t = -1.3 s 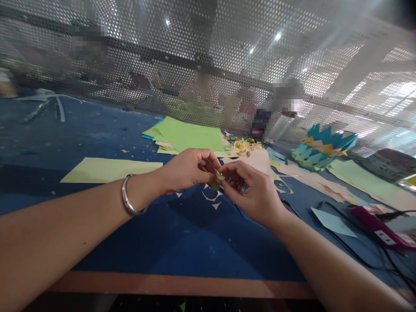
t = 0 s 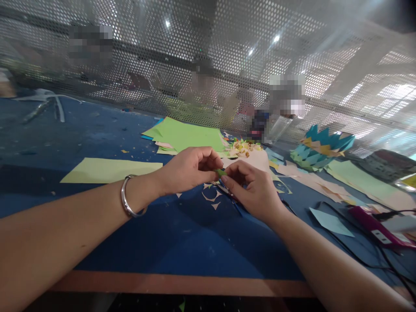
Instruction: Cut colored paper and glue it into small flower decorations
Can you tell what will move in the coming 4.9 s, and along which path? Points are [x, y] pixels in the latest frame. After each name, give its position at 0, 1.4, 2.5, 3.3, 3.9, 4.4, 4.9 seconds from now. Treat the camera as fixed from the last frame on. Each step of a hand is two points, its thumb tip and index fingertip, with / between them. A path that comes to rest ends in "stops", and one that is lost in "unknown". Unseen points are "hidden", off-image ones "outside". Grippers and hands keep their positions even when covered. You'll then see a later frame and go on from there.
left hand: [222, 179]/[221, 170] [227, 171]/[219, 171] [219, 160]/[215, 162] [230, 170]/[219, 164] [227, 170]/[217, 163] [231, 174]/[219, 165] [221, 174]/[219, 165]

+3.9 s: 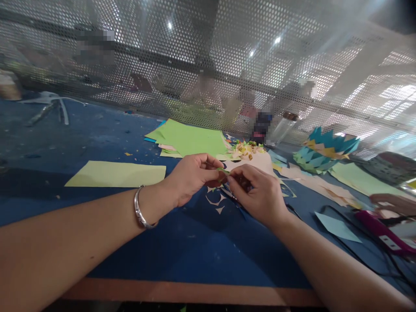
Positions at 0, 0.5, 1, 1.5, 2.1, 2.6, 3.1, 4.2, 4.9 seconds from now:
small green paper leaf: [225, 172] [227, 173] [225, 175] [232, 171] [217, 162] [219, 164] [220, 165] [228, 165] [237, 170]
blue hot glue gun: hidden hidden hidden hidden [263, 187] [273, 197] [267, 197] [302, 183] [290, 195]
left hand: [234, 174]/[223, 167] [237, 178]/[225, 169] [226, 178]/[225, 169] [232, 177]/[232, 171] [219, 165]/[219, 159] [220, 168]/[220, 162] [222, 168]/[220, 162] [229, 170]/[227, 162] [235, 179]/[234, 171]
right hand: [231, 178]/[230, 180] [232, 178]/[233, 180] [234, 178]/[233, 182] [241, 172]/[241, 176] [269, 192]/[274, 191] [278, 208]/[281, 197] [284, 206]/[284, 207] [290, 201]/[291, 207] [271, 207]/[276, 229]

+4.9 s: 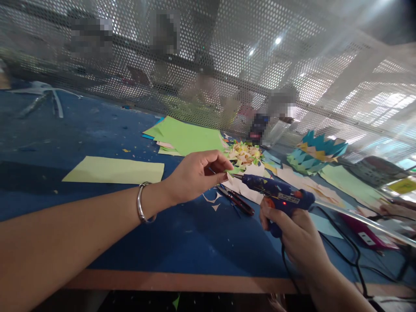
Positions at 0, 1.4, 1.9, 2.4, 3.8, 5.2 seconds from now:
small green paper leaf: [233, 171] [235, 169] [230, 163] [224, 162] [223, 166] [221, 171]
blue hot glue gun: [281, 194] [283, 196] [282, 191] [273, 197] hidden hidden
left hand: [232, 179]/[231, 171] [234, 178]/[229, 170] [231, 170]/[227, 160] [225, 170]/[220, 161] [223, 173]/[223, 164] [224, 169]/[221, 167]
right hand: [263, 205]/[267, 225] [265, 206]/[271, 230] [268, 203]/[276, 221] [272, 199]/[287, 218] [228, 171]/[228, 175] [224, 178]/[225, 181]

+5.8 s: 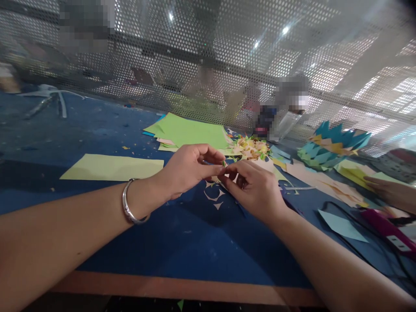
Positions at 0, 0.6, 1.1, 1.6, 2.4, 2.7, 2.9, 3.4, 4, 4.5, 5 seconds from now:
small green paper leaf: [224, 164] [223, 162] [224, 163] [227, 163] [225, 164] [224, 165] [226, 166] [227, 164] [228, 163] [227, 167] [219, 172]
left hand: [235, 169]/[225, 162] [227, 168]/[225, 158] [228, 170]/[228, 160] [227, 168]/[230, 157] [231, 167]/[227, 161] [230, 168]/[226, 162] [232, 168]/[228, 161] [230, 167]/[228, 162] [231, 167]/[230, 162] [233, 167]/[233, 163] [224, 165]/[228, 165]
right hand: [226, 177]/[223, 174] [228, 172]/[228, 174] [231, 171]/[230, 175] [233, 170]/[232, 174] [228, 173]/[228, 174] [229, 172]/[227, 170] [232, 172]/[230, 166] [235, 170]/[231, 168] [232, 171]/[229, 169] [234, 175]/[229, 174] [231, 178]/[225, 180]

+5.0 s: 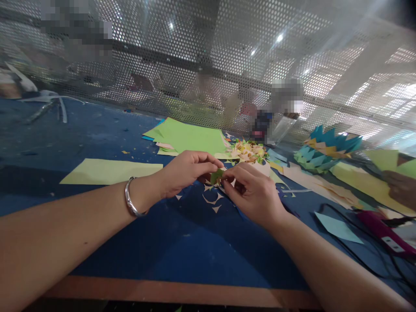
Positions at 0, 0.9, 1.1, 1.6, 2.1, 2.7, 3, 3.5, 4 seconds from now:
small green paper leaf: [217, 176] [214, 160] [215, 161] [217, 164] [219, 167] [222, 178] [222, 184] [222, 192] [222, 195]
blue hot glue gun: hidden [269, 196] [275, 197] [292, 186] [305, 184] [298, 184] [295, 189] [279, 204] [278, 207]
left hand: [221, 168]/[226, 169] [211, 160]/[207, 150] [212, 161]/[209, 152] [215, 165]/[211, 162] [215, 168]/[212, 165] [220, 177]/[218, 175] [220, 181]/[220, 179] [221, 187]/[221, 186] [220, 189]/[221, 190]
right hand: [229, 181]/[223, 184] [266, 193]/[271, 196] [282, 208]/[289, 206] [298, 200]/[304, 208] [313, 202]/[313, 214] [295, 203]/[288, 204] [279, 209]/[278, 214] [274, 224]/[279, 241] [273, 224]/[280, 241]

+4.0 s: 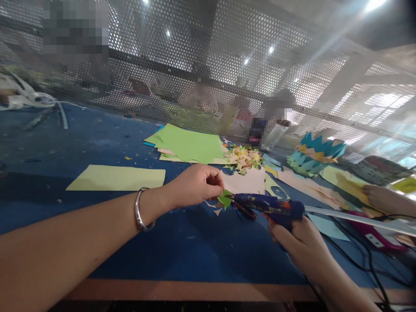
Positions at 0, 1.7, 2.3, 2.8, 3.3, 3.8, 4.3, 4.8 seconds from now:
small green paper leaf: [225, 198] [226, 189] [226, 181] [224, 179] [226, 182] [227, 180] [216, 200] [209, 202]
blue hot glue gun: [275, 208] [282, 192] hidden hidden [274, 194] stops
left hand: [223, 193]/[223, 194] [223, 185]/[223, 185] [224, 176]/[219, 178] [223, 173]/[220, 177] [233, 184]/[224, 188] [234, 185]/[224, 189] [220, 169]/[215, 172] [206, 180]/[212, 181]
right hand: [271, 224]/[277, 240] [276, 195]/[283, 208] [240, 193]/[244, 197] [232, 183]/[232, 189] [231, 183]/[233, 192] [231, 184]/[233, 192] [223, 201]/[226, 208] [260, 213]/[261, 216]

